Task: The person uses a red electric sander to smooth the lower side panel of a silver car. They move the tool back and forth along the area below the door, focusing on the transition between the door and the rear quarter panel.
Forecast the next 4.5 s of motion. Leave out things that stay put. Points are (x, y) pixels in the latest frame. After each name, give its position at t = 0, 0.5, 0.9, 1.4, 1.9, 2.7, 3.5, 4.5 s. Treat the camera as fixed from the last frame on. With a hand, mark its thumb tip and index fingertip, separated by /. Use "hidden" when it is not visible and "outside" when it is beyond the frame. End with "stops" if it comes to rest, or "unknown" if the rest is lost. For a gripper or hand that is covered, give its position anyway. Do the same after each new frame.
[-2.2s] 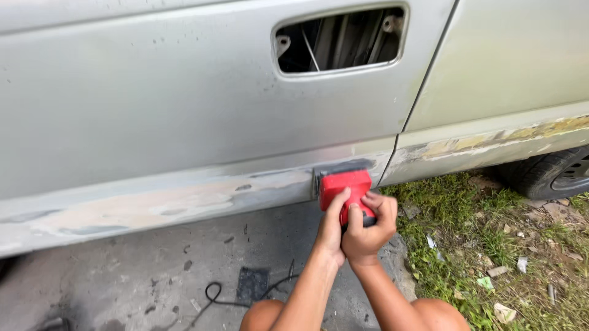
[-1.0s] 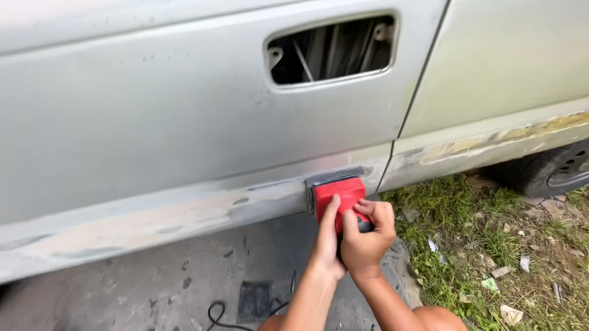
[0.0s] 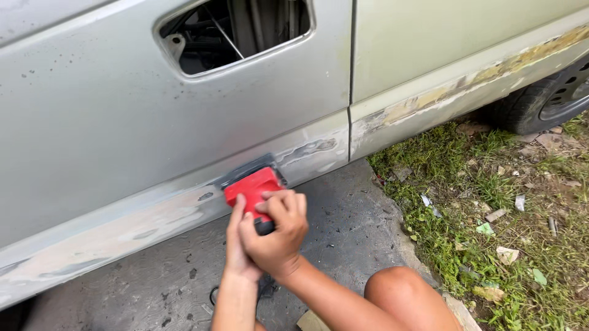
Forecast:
red electric sander: (252, 189) (341, 159) (269, 186) (269, 198) (276, 191) (315, 184) (279, 196) (278, 190)
left hand: (243, 199)/(272, 200) (344, 161)/(353, 172) (269, 206)/(286, 202) (282, 204)/(301, 202) (278, 199)/(294, 199) (321, 187)/(330, 198) (284, 198)/(298, 202) (283, 189)/(298, 191)
right hand: (254, 220)/(262, 220) (363, 173)/(365, 177) (278, 209)/(279, 213) (285, 213)/(285, 218) (285, 212)/(287, 213) (330, 200)/(331, 202) (286, 215)/(287, 220) (284, 211)/(287, 217)

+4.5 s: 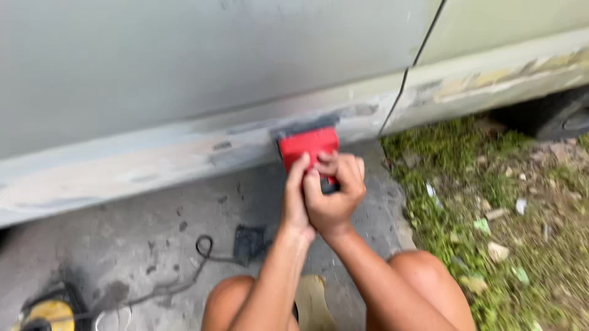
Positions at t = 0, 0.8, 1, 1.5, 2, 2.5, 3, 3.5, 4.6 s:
red electric sander: (308, 150) (297, 150) (319, 148) (308, 156) (330, 141) (310, 157) (334, 150) stops
left hand: (313, 150)/(325, 155) (303, 155)/(314, 161) (322, 154)/(334, 161) (312, 160)/(321, 166) (335, 150)/(341, 162) (314, 158)/(322, 165) (343, 156)/(351, 167) (340, 155)/(346, 163) (334, 156)/(340, 161)
right hand: (315, 173)/(318, 181) (306, 179)/(306, 183) (324, 175)/(325, 180) (312, 180)/(313, 185) (343, 166)/(342, 170) (320, 180)/(321, 185) (350, 172)/(350, 176) (344, 175)/(345, 180) (339, 174)/(342, 183)

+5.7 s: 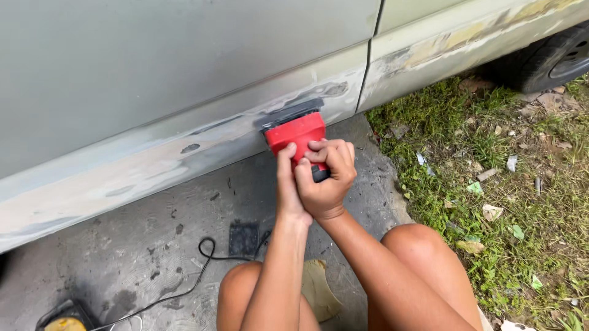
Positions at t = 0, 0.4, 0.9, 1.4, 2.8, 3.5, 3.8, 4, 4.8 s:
red electric sander: (295, 134) (301, 139) (298, 130) (302, 134) (316, 132) (297, 136) (311, 133) (282, 145) (296, 144)
left hand: (301, 144)/(314, 146) (303, 145)/(315, 148) (300, 144)/(313, 147) (305, 143)/(316, 145) (319, 139)/(331, 141) (302, 144)/(315, 145) (315, 140)/(327, 143) (286, 151)/(300, 153) (302, 148)/(314, 152)
right hand: (306, 165)/(309, 170) (309, 164)/(312, 169) (308, 162)/(310, 167) (311, 163)/(313, 167) (325, 157)/(326, 161) (307, 164)/(308, 169) (321, 158)/(322, 164) (290, 171)/(291, 176) (307, 167)/(308, 171)

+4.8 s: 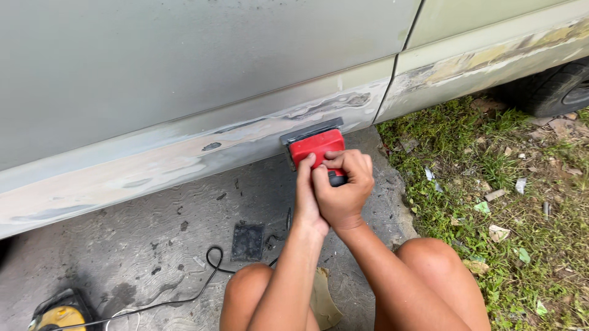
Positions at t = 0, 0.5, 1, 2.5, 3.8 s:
red electric sander: (316, 149) (325, 143) (325, 144) (331, 141) (328, 139)
left hand: (321, 153)/(332, 158) (331, 148)/(342, 155) (331, 148)/(341, 154) (336, 147)/(345, 153) (331, 146)/(339, 151)
right hand: (326, 173)/(327, 176) (336, 168)/(337, 173) (337, 167)/(339, 173) (343, 165)/(346, 171) (339, 168)/(341, 173)

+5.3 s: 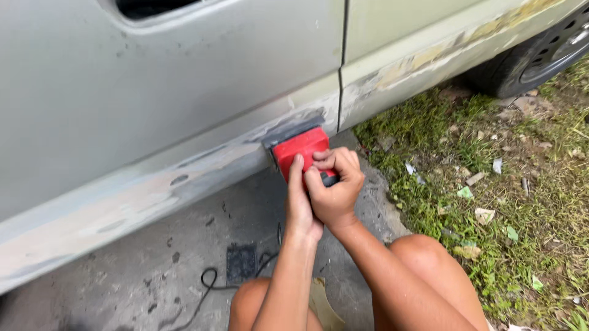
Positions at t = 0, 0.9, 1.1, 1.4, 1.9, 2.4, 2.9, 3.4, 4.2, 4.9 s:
red electric sander: (300, 150) (307, 154) (305, 155) (297, 160) (274, 167) (273, 164) (279, 167) (276, 169) (274, 167) (262, 172)
left hand: (303, 154)/(316, 157) (311, 152)/(326, 158) (309, 153)/(324, 159) (300, 162)/(314, 166) (281, 170)/(296, 174) (280, 166)/(294, 170) (283, 167)/(299, 170) (281, 171)/(295, 175) (282, 170)/(295, 173) (270, 175)/(285, 177)
right hand: (314, 174)/(316, 178) (325, 173)/(323, 177) (320, 174)/(320, 179) (310, 182)/(310, 187) (285, 192)/(287, 198) (283, 188)/(286, 196) (288, 189)/(290, 195) (286, 194)/(288, 199) (287, 192)/(288, 198) (274, 198)/(276, 203)

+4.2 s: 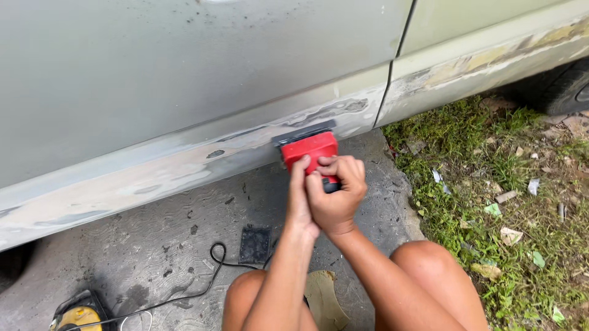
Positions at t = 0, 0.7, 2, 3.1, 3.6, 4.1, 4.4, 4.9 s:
red electric sander: (308, 152) (296, 155) (307, 156) (334, 135) (333, 143) (354, 135) (375, 121) (241, 158)
left hand: (315, 156)/(326, 161) (303, 159)/(315, 163) (315, 157)/(326, 161) (340, 150)/(348, 156) (345, 147)/(353, 152) (368, 141)/(374, 147) (393, 133)/(389, 142) (252, 165)/(282, 162)
right hand: (319, 178)/(320, 184) (306, 182)/(307, 187) (317, 180)/(318, 186) (347, 167)/(348, 174) (346, 170)/(348, 174) (375, 150)/(376, 157) (396, 144)/(395, 149) (229, 211)/(235, 197)

